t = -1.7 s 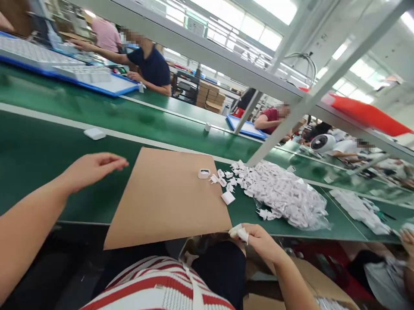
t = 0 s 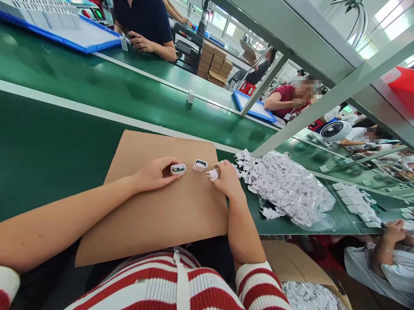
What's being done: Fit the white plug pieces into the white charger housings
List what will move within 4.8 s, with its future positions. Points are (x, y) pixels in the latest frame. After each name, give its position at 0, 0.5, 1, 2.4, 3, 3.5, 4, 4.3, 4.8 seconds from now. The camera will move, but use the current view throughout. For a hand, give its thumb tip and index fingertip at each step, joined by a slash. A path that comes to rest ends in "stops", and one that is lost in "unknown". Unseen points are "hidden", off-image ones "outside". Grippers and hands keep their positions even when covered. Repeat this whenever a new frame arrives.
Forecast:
white charger housing: (201, 165) (201, 165) (201, 165) (201, 165) (201, 165) (201, 165) (195, 172) stops
white charger housing: (178, 169) (181, 174) (170, 174) (160, 176) (180, 143) (177, 113) (90, 104) stops
white two-pin plug piece: (212, 175) (186, 161) (110, 148) (129, 169) (181, 139) (144, 123) (85, 97) stops
white two-pin plug piece: hidden hidden hidden hidden (224, 176) (220, 162) (212, 163) (209, 164) (207, 168)
left hand: (179, 177)/(181, 166) (186, 183)/(185, 174) (183, 184)/(183, 179) (183, 184)/(181, 182) (184, 148)/(179, 143) (182, 122)/(170, 104) (199, 179)/(196, 173) (198, 182)/(194, 175) (196, 182)/(196, 174)
right hand: (219, 177)/(214, 170) (200, 167)/(196, 165) (186, 172)/(192, 165) (190, 178)/(182, 177) (224, 179)/(224, 173) (218, 160)/(225, 157) (212, 163)/(214, 155) (208, 167)/(206, 162) (208, 169)/(206, 164)

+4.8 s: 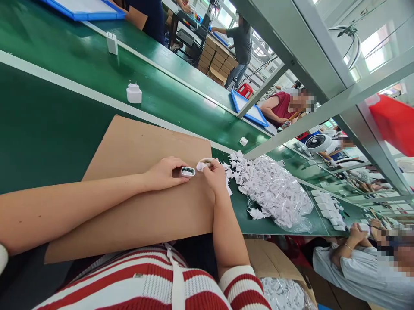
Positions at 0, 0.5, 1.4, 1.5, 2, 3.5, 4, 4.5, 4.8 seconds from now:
white charger housing: (188, 172) (186, 172) (186, 173) (186, 172) (186, 172) hidden hidden (133, 93) (133, 93)
white charger housing: (243, 140) (243, 140) (243, 140) (243, 140) (243, 140) (243, 140) (227, 144) (207, 150) (191, 166)
white two-pin plug piece: (201, 166) (192, 168) (189, 171) (189, 171) (189, 170) hidden hidden (134, 86) (134, 86)
white two-pin plug piece: hidden hidden hidden hidden hidden (201, 159) (211, 158) (223, 156) (213, 162)
right hand: (202, 167)/(200, 162) (197, 172)/(191, 163) (199, 176)/(188, 167) (197, 175)/(188, 166) (198, 177)/(187, 167) (191, 165)/(195, 163) unknown

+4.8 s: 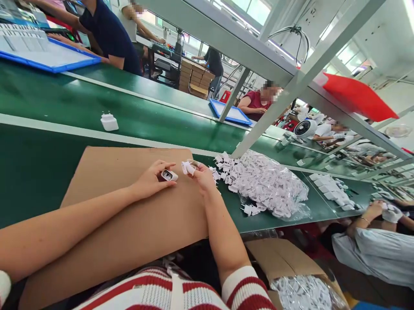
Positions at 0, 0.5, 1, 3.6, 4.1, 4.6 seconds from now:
white charger housing: (169, 176) (172, 176) (172, 177) (30, 114) stops
white two-pin plug piece: (188, 168) (179, 171) (174, 172) (23, 105) stops
white two-pin plug piece: hidden hidden hidden (182, 163) (180, 172) (178, 178)
left hand: (176, 183)/(176, 164) (177, 182)/(177, 175) (176, 182)/(172, 180) unknown
right hand: (187, 168)/(188, 161) (179, 171)/(181, 164) (182, 178)/(170, 172) (181, 165)/(185, 160) (178, 172)/(178, 169) (173, 176)/(177, 173)

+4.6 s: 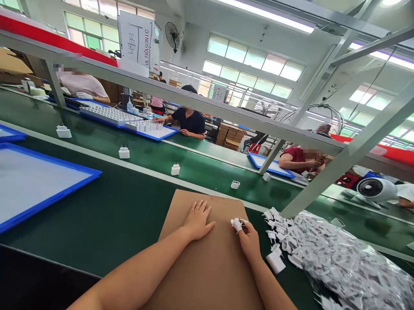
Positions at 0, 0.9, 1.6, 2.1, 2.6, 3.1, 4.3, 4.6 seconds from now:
white charger housing: (235, 184) (235, 184) (235, 184) (235, 184) (235, 184) (199, 170) (232, 224) (233, 224)
white two-pin plug piece: (236, 224) (237, 229) (260, 230) (256, 228) (258, 232) (250, 221) (243, 217) (242, 218)
left hand: (214, 222)/(210, 207) (214, 223)/(212, 210) (215, 215)/(209, 200) (215, 213)/(209, 199) (212, 201)/(206, 194) (206, 168)/(201, 167) (237, 230)/(231, 228) (237, 231)/(231, 229)
right hand: (233, 221)/(233, 219) (232, 222)/(231, 219) (231, 217)/(229, 214) (228, 219)/(225, 215) (229, 224)/(227, 218) (226, 224)/(224, 221) (237, 224)/(232, 219) (239, 229)/(236, 228)

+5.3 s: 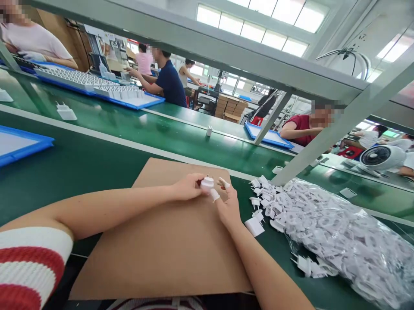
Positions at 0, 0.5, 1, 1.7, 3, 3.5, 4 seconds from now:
white charger housing: (207, 184) (188, 144) (173, 135) stops
white two-pin plug piece: (208, 180) (189, 140) (167, 129) (167, 129) (167, 129) (167, 129) hidden
left hand: (209, 191)/(210, 185) (191, 148)/(188, 144) (209, 185)/(213, 176) (210, 198)/(215, 192) (212, 178)/(212, 169) (255, 164)/(248, 168) (253, 164)/(248, 163)
right hand: (214, 191)/(219, 179) (213, 191)/(215, 183) (213, 193)/(216, 183) (250, 192)/(253, 188) (222, 193)/(222, 187) (208, 193)/(214, 181) (214, 193)/(212, 189)

